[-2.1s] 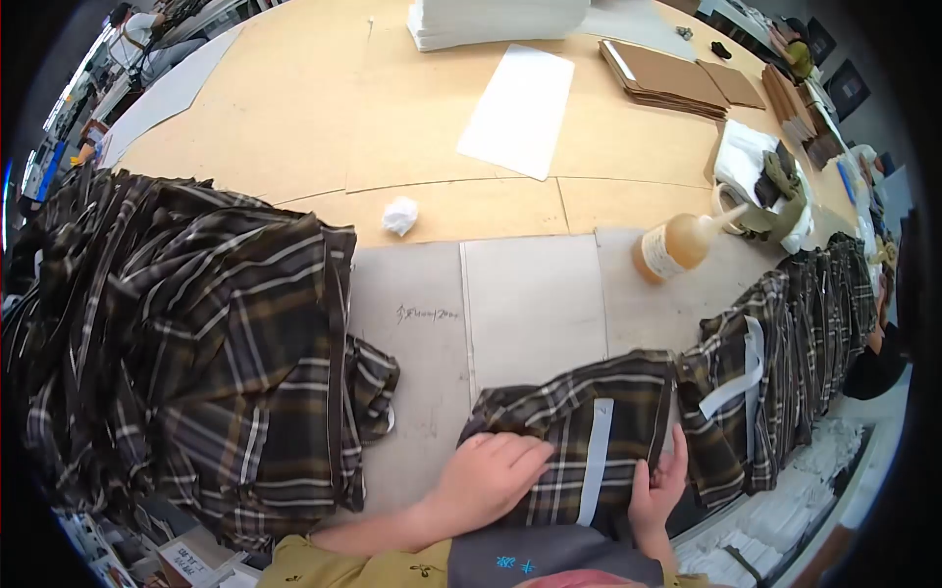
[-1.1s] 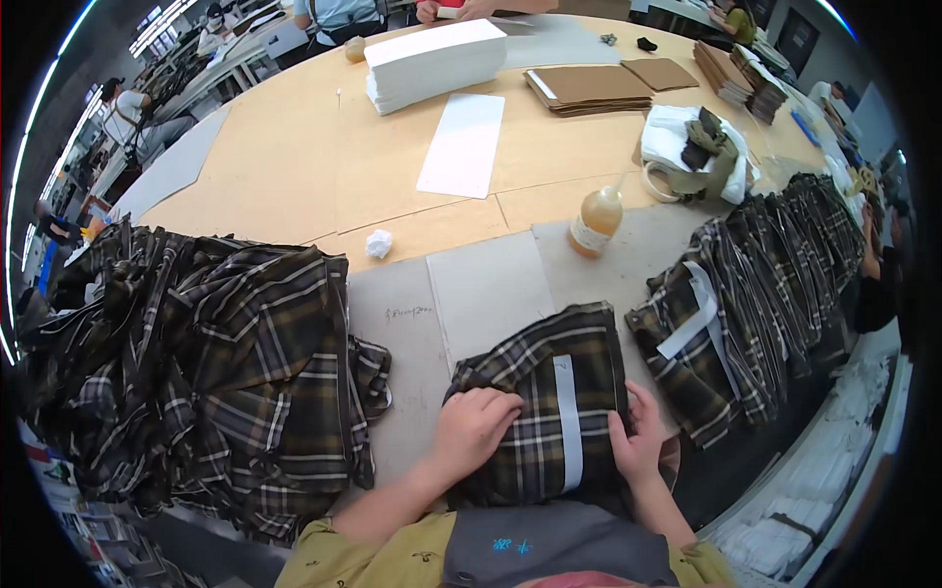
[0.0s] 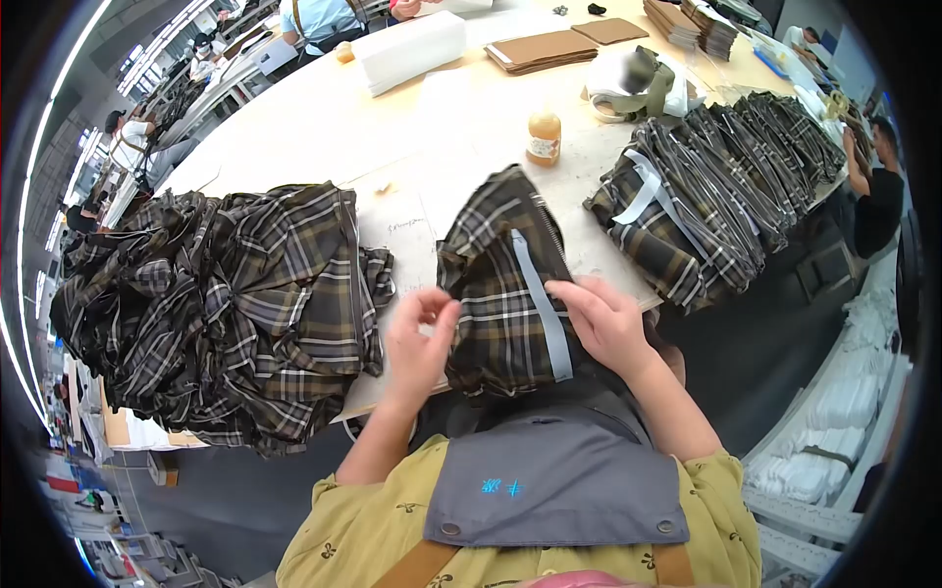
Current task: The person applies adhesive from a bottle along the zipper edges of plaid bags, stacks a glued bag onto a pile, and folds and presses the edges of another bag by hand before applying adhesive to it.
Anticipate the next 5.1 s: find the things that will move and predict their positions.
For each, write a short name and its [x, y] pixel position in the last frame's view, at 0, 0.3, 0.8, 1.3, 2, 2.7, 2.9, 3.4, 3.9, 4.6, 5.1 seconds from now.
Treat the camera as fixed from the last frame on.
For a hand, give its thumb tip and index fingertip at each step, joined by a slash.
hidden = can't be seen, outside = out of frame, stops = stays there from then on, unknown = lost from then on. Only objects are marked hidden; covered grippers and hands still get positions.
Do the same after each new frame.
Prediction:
plaid zipper bag: [503, 294] [489, 330] [474, 335] [492, 339] [492, 339] [483, 351] [486, 350] [484, 349] [499, 353] [511, 341] [508, 343]
left hand: [455, 309]/[446, 303] [450, 272]/[409, 217] [396, 311]/[377, 269] [446, 305]/[445, 278] [467, 304]/[461, 273] [502, 325]/[494, 302] [499, 328]/[493, 307] [494, 331]/[488, 312] [503, 332]/[497, 316] [496, 324]/[494, 300] [508, 330]/[503, 317]
right hand: [575, 308]/[558, 289] [565, 366]/[541, 350] [561, 340]/[537, 334] [568, 330]/[549, 308] [525, 322]/[530, 296] [531, 317]/[524, 305] [525, 319]/[515, 306] [521, 333]/[510, 317] [527, 335]/[525, 321] [544, 332]/[548, 316] [541, 327]/[543, 316]

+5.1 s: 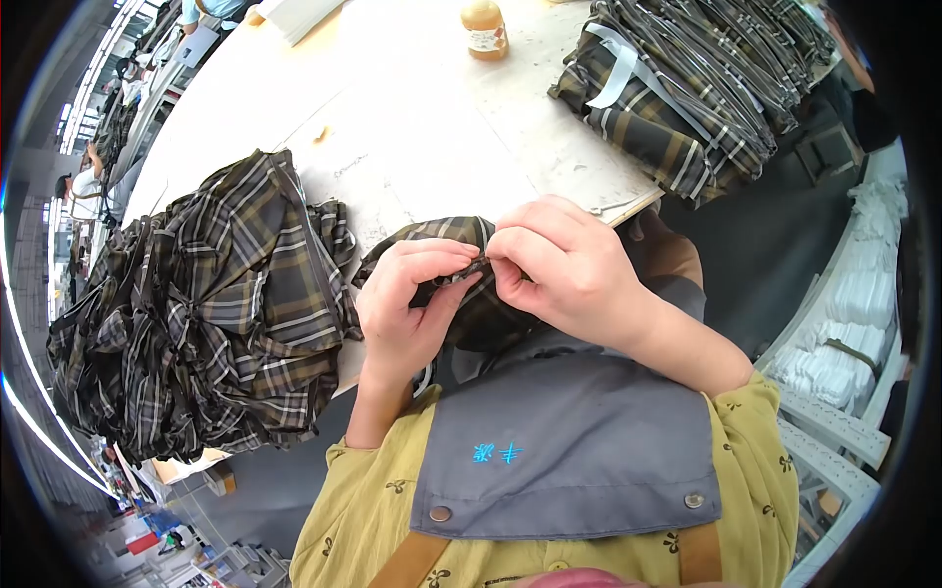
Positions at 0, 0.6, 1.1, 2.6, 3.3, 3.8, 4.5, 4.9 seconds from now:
plaid zipper bag: [471, 294] [422, 282] [432, 250] [488, 283] [514, 308] [581, 350] [471, 239] [424, 240]
left hand: [471, 274]/[457, 263] [278, 225]/[263, 210] [376, 109]/[330, 78] [515, 259]/[501, 241] [541, 278]/[519, 278] [578, 334]/[559, 335] [425, 276]/[440, 248] [398, 267]/[413, 221]
right hand: [512, 263]/[508, 252] [502, 244]/[496, 215] [476, 275]/[497, 264] [497, 219]/[504, 204] [526, 236]/[537, 226] [601, 263]/[616, 252] [498, 247]/[554, 200] [477, 270]/[490, 253]

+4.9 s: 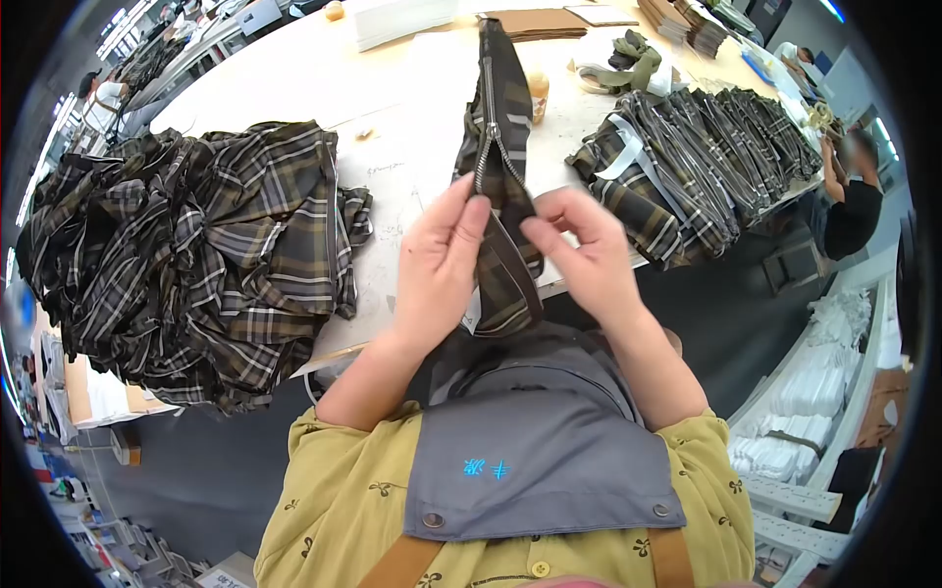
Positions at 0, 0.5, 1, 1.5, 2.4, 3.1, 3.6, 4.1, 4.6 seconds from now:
plaid zipper bag: [497, 198] [495, 260] [505, 260] [509, 258] [526, 248] [505, 250] [519, 243] [482, 258] [478, 268]
left hand: [480, 205]/[491, 186] [457, 241]/[462, 185] [464, 255]/[465, 226] [450, 287]/[483, 274] [454, 301]/[474, 296] [523, 290]/[519, 300] [409, 219]/[465, 214] [412, 232]/[478, 210] [451, 245]/[504, 226]
right hand: [526, 231]/[536, 224] [556, 220]/[573, 222] [536, 247]/[549, 248] [538, 244]/[553, 245] [577, 218]/[592, 223] [535, 251]/[551, 255] [511, 308]/[545, 283] [509, 262]/[525, 196] [523, 266]/[536, 206]

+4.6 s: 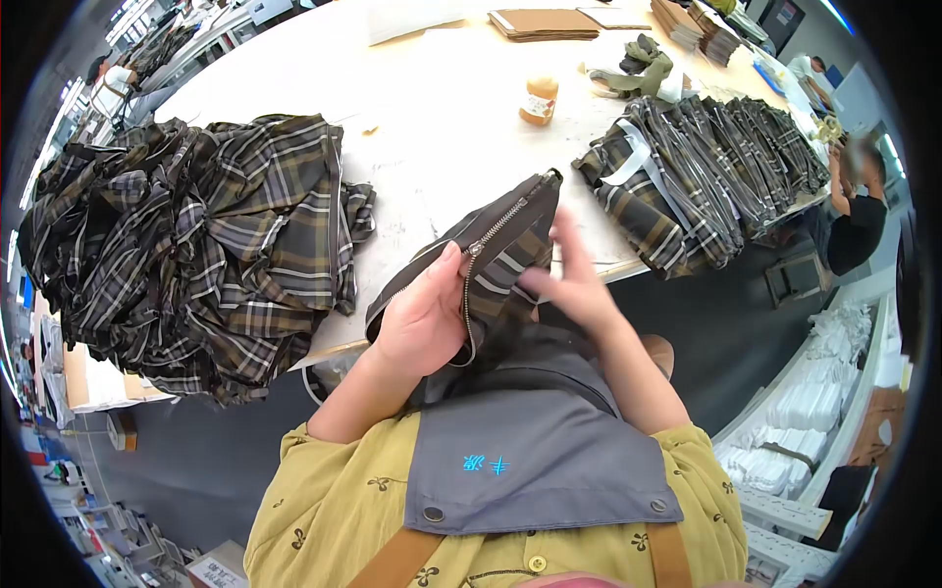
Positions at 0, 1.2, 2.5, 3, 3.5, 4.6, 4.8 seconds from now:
plaid zipper bag: [478, 272] [498, 286] [448, 225] [459, 244] [467, 221] [489, 257] [484, 260]
amber glue squeeze bottle: [539, 100] [539, 100] [532, 105] [640, 102] [761, 229] [724, 267] [724, 272]
left hand: [451, 250]/[506, 232] [478, 264]/[526, 263] [441, 190]/[480, 189] [422, 225]/[465, 216] [481, 276]/[507, 230] [497, 339]/[517, 293] [486, 340]/[511, 297]
right hand: [524, 271]/[539, 211] [547, 274]/[539, 255] [547, 97]/[524, 87] [596, 133]/[627, 86] [755, 265]/[746, 154] [770, 334]/[691, 199] [774, 356]/[687, 205]

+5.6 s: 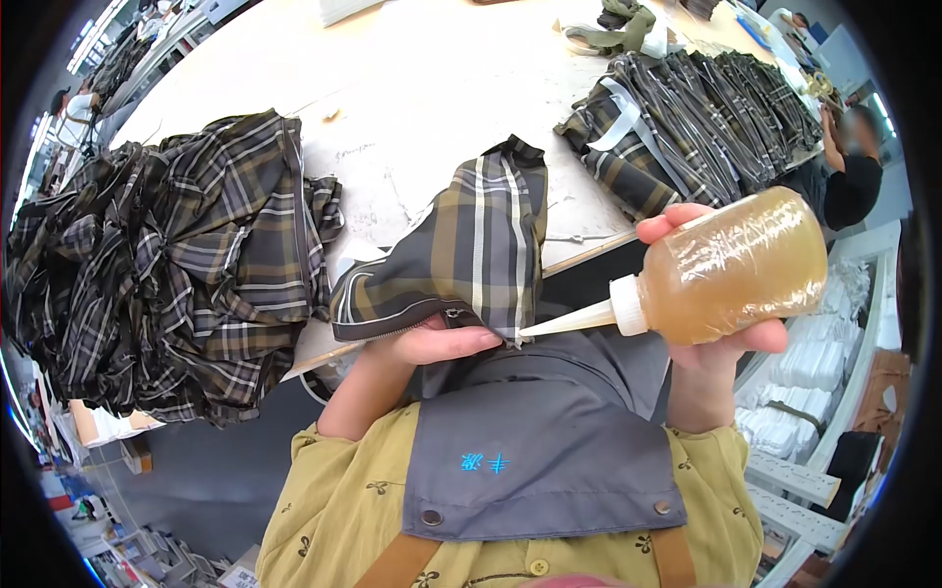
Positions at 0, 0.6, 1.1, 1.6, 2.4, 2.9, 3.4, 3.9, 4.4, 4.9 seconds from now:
plaid zipper bag: [459, 253] [463, 243] [460, 241] [464, 241] [458, 243] [489, 255] [493, 261] [495, 261] [471, 237] [477, 235]
amber glue squeeze bottle: [729, 269] [723, 262] [716, 261] [702, 258] [681, 270] [762, 262] [749, 267] [752, 285] [739, 275] [703, 264]
left hand: [486, 339]/[489, 276] [470, 330]/[482, 260] [425, 306]/[471, 267] [411, 293]/[465, 259] [431, 304]/[456, 264] [504, 323]/[511, 282] [520, 332]/[521, 304] [534, 328]/[530, 298] [403, 292]/[471, 236] [412, 291]/[482, 243]
right hand: [787, 353]/[668, 200] [788, 329]/[677, 188] [773, 320]/[658, 205] [766, 305]/[660, 203] [746, 304]/[637, 219] [819, 322]/[727, 203] [795, 330]/[701, 211] [798, 348]/[707, 227] [791, 329]/[694, 200] [752, 317]/[649, 210]

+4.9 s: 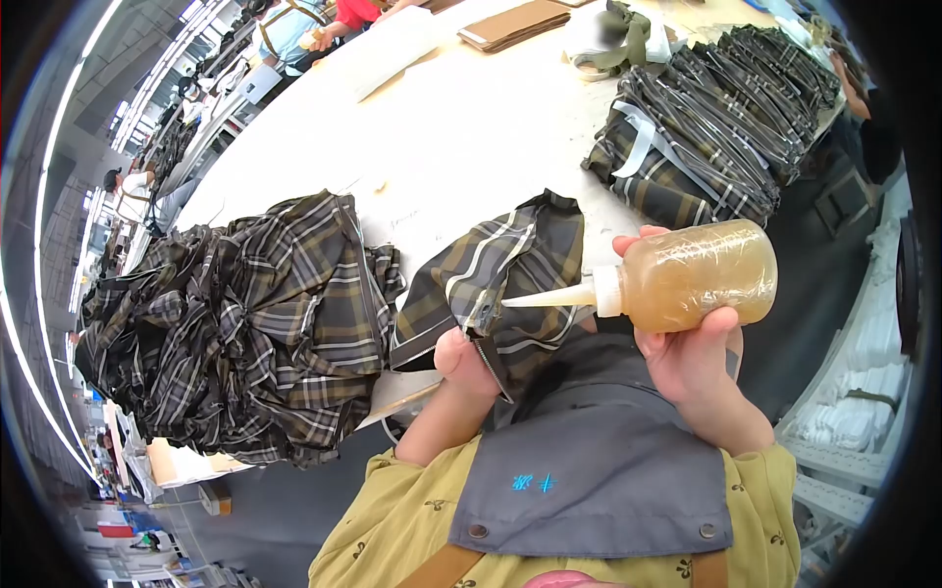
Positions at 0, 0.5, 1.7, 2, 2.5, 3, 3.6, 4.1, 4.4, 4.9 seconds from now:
plaid zipper bag: [497, 287] [494, 284] [435, 292] [460, 292] [470, 289] [484, 303] [486, 304] [476, 297] stops
amber glue squeeze bottle: [695, 276] [692, 268] [750, 235] [741, 235] [695, 295] [708, 307] [703, 306] [751, 281] [710, 327] [730, 321]
left hand: [450, 339]/[502, 293] [463, 319]/[495, 290] [490, 278]/[496, 232] [528, 275]/[528, 244] [539, 292]/[536, 248] [559, 307]/[554, 285] [559, 307]/[556, 285] [535, 280]/[558, 264] [534, 282]/[559, 267] [542, 294]/[563, 275]
right hand: [744, 321]/[644, 235] [749, 298]/[641, 231] [804, 256]/[700, 182] [788, 271]/[698, 186] [660, 384]/[684, 223] [670, 391]/[703, 229] [662, 382]/[699, 231] [761, 370]/[732, 207] [679, 417]/[709, 251] [681, 407]/[741, 236]

